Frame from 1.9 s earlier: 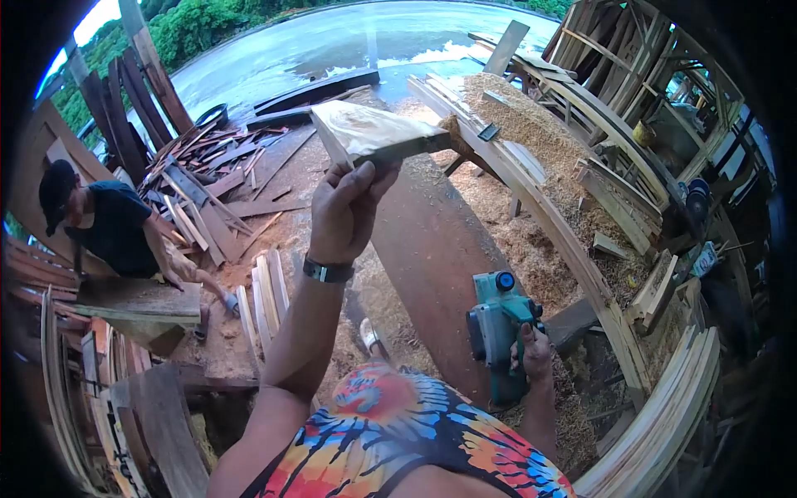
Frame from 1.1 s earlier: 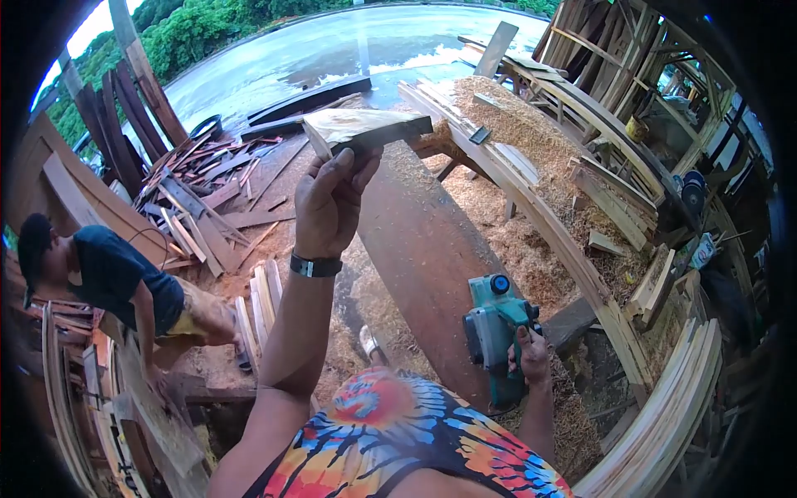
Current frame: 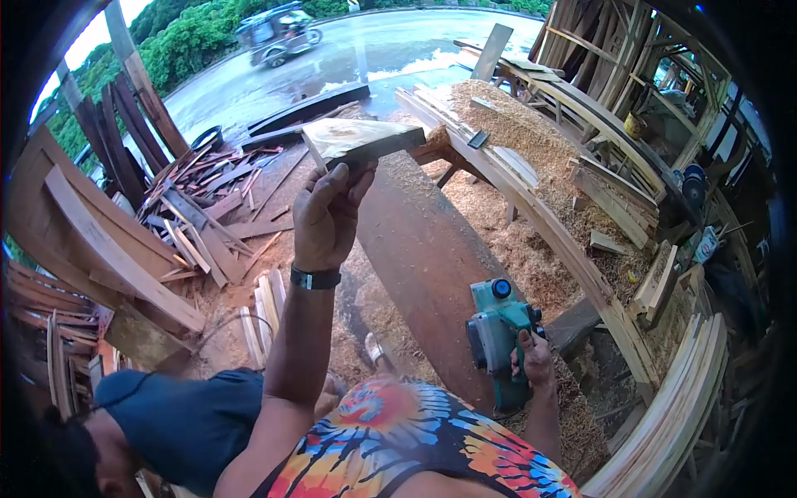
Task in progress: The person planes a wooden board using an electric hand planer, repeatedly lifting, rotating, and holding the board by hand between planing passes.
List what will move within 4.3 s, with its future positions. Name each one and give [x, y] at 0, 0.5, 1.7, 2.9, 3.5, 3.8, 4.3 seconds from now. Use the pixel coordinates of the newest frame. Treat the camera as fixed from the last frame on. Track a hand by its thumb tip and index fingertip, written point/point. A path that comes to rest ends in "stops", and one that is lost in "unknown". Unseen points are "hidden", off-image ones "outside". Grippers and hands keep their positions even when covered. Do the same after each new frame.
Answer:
long pale wooden board: [352, 136] [358, 136] [333, 148] [330, 147] [350, 144] [359, 149] [345, 158]
left hand: [336, 168]/[349, 153] [333, 174]/[344, 159] [277, 201]/[295, 185] [271, 201]/[290, 188] [326, 192]/[346, 168] [331, 187]/[359, 166] [314, 202]/[333, 196]

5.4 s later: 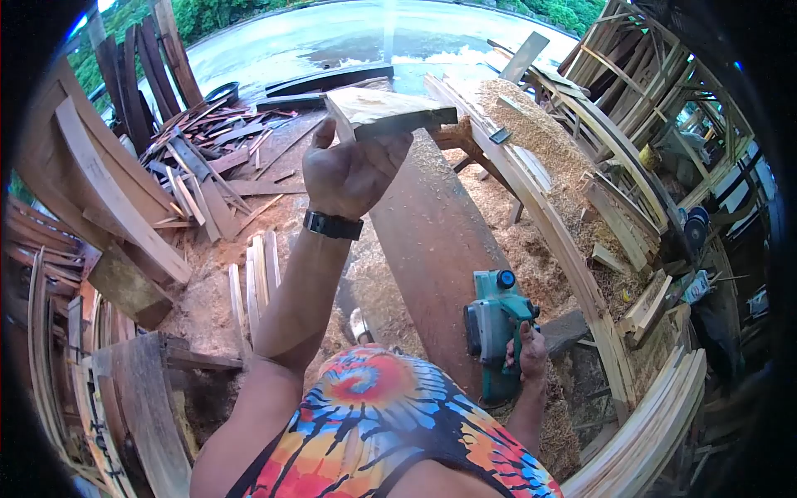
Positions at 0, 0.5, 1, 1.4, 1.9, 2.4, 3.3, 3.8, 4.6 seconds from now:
long pale wooden board: [377, 108] [377, 105] [378, 106] [378, 108] [374, 109] [358, 112] [344, 116] [369, 178] [381, 201]
left hand: [333, 118]/[389, 101] [328, 112]/[384, 95] [329, 112]/[387, 97] [330, 115]/[380, 96] [322, 117]/[374, 102] [301, 124]/[358, 107] [280, 134]/[340, 116] [358, 214]/[379, 216] [395, 251]/[386, 276]

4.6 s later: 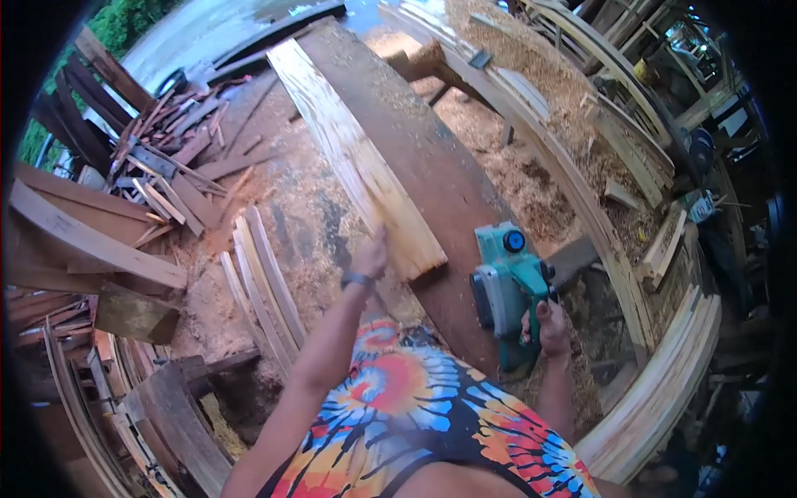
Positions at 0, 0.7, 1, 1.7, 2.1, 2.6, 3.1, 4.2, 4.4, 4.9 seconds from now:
long pale wooden board: [354, 159] [374, 176] [351, 145] stops
teal electric hand planer: [512, 289] [468, 297] [426, 289] [387, 252] [359, 206] [330, 158] [407, 277] [326, 147] [339, 149] [454, 278]
left hand: [379, 220]/[377, 245] [331, 148]/[318, 178] [352, 233]/[355, 247] [423, 341]/[421, 338] [419, 341]/[425, 334] [377, 311]/[375, 307] [368, 328]/[368, 321] [339, 293]/[343, 298] [334, 295]/[335, 302] [376, 314]/[369, 312]
right hand: [545, 299]/[524, 296] [504, 321]/[489, 318] [438, 326]/[444, 325] [387, 289]/[410, 295] [352, 228]/[376, 239] [307, 147]/[331, 163] [410, 318]/[429, 318] [299, 134]/[318, 148] [318, 124]/[329, 149] [478, 311]/[475, 317]

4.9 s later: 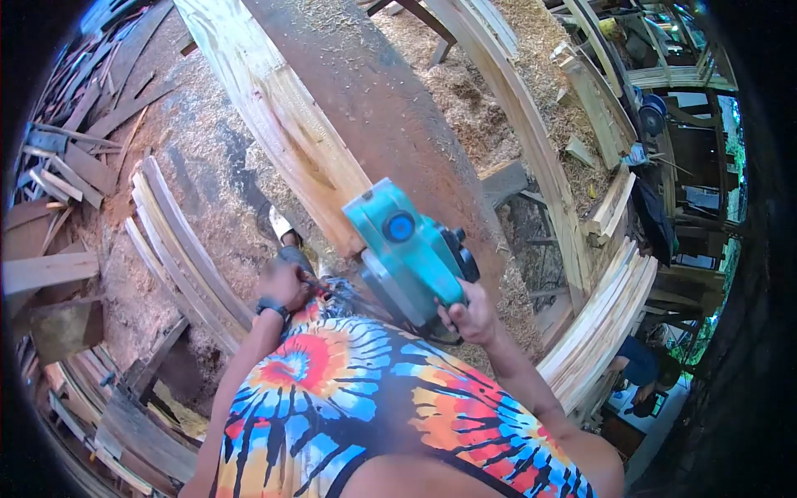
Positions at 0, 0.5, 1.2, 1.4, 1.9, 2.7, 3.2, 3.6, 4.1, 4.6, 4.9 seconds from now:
teal electric hand planer: [415, 259] [402, 248] [354, 193] [314, 136] [236, 8] outside outside hidden outside outside hidden
left hand: [311, 281]/[301, 279] [311, 283]/[301, 282] [296, 266]/[290, 265] [281, 242]/[278, 243] [239, 164]/[236, 172] [217, 113]/[217, 116] [201, 44]/[210, 53] [203, 48]/[209, 61] [191, 85]/[201, 96] [195, 100]/[194, 112] [190, 89]/[190, 105]
right hand: [455, 311]/[437, 297] [451, 297]/[433, 282] [386, 210]/[383, 220] [343, 135]/[343, 161] outside/[255, 31] outside unknown

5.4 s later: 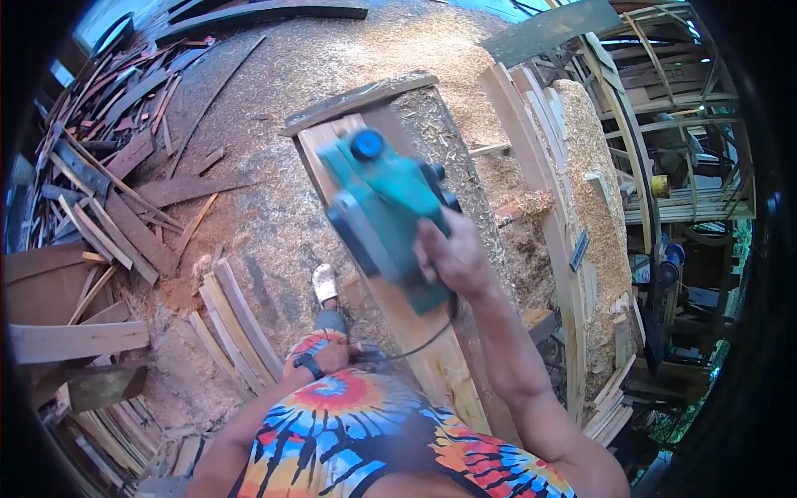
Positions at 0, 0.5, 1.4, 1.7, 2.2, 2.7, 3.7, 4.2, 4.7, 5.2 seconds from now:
long pale wooden board: [408, 321] [408, 321] [463, 414] [471, 451] [484, 464] [491, 470] [523, 460] [528, 454] [546, 439] [552, 439]
teal electric hand planer: [392, 212] [515, 400] [524, 449] [529, 454] [531, 450] [533, 451] [532, 453] stops
left hand: [359, 365]/[352, 360] [425, 405]/[415, 390] [459, 449]/[460, 440] outside/[497, 497] outside outside outside outside outside outside
right hand: [423, 223]/[408, 224] [546, 417]/[527, 400] [541, 452]/[529, 446] [543, 456]/[530, 449] [541, 453]/[528, 445] [543, 456]/[528, 447] [542, 456]/[530, 449] [541, 455]/[530, 448] stops

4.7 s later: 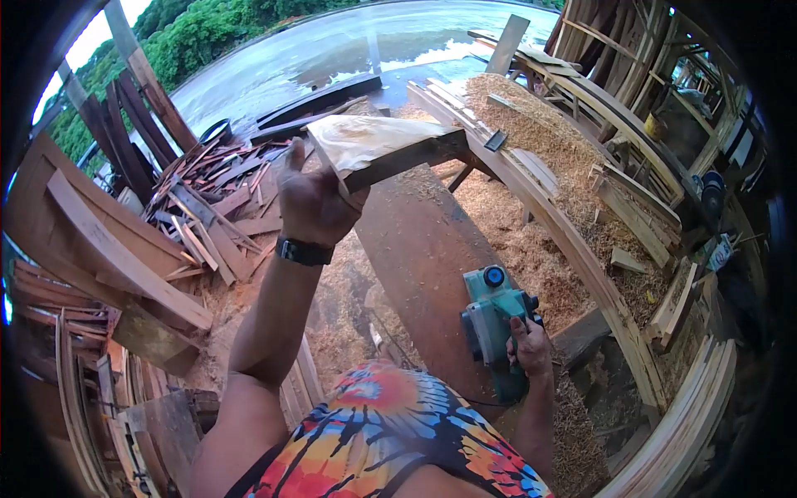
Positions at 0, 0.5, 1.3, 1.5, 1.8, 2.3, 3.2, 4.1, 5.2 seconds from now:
long pale wooden board: [370, 139] [374, 136] [361, 148] [357, 148] [342, 158] [329, 163] [377, 245] stops
teal electric hand planer: [498, 326] [498, 326] [500, 326] [500, 327] [500, 325] [503, 323] [502, 317] [484, 331] [438, 320]
left hand: [293, 139]/[362, 131] [295, 135]/[362, 124] [285, 146]/[351, 134] [280, 147]/[348, 137] [271, 152]/[334, 139] [260, 162]/[316, 152] [360, 276]/[382, 281] [377, 309]/[394, 327] [418, 406]/[425, 400]
right hand: [515, 316]/[507, 327] [516, 315]/[506, 325] [516, 316]/[505, 325] [515, 317]/[506, 324] [516, 317]/[506, 327] [516, 316]/[507, 330] [516, 317]/[510, 331] [514, 326]/[501, 339] [452, 345]/[462, 360]

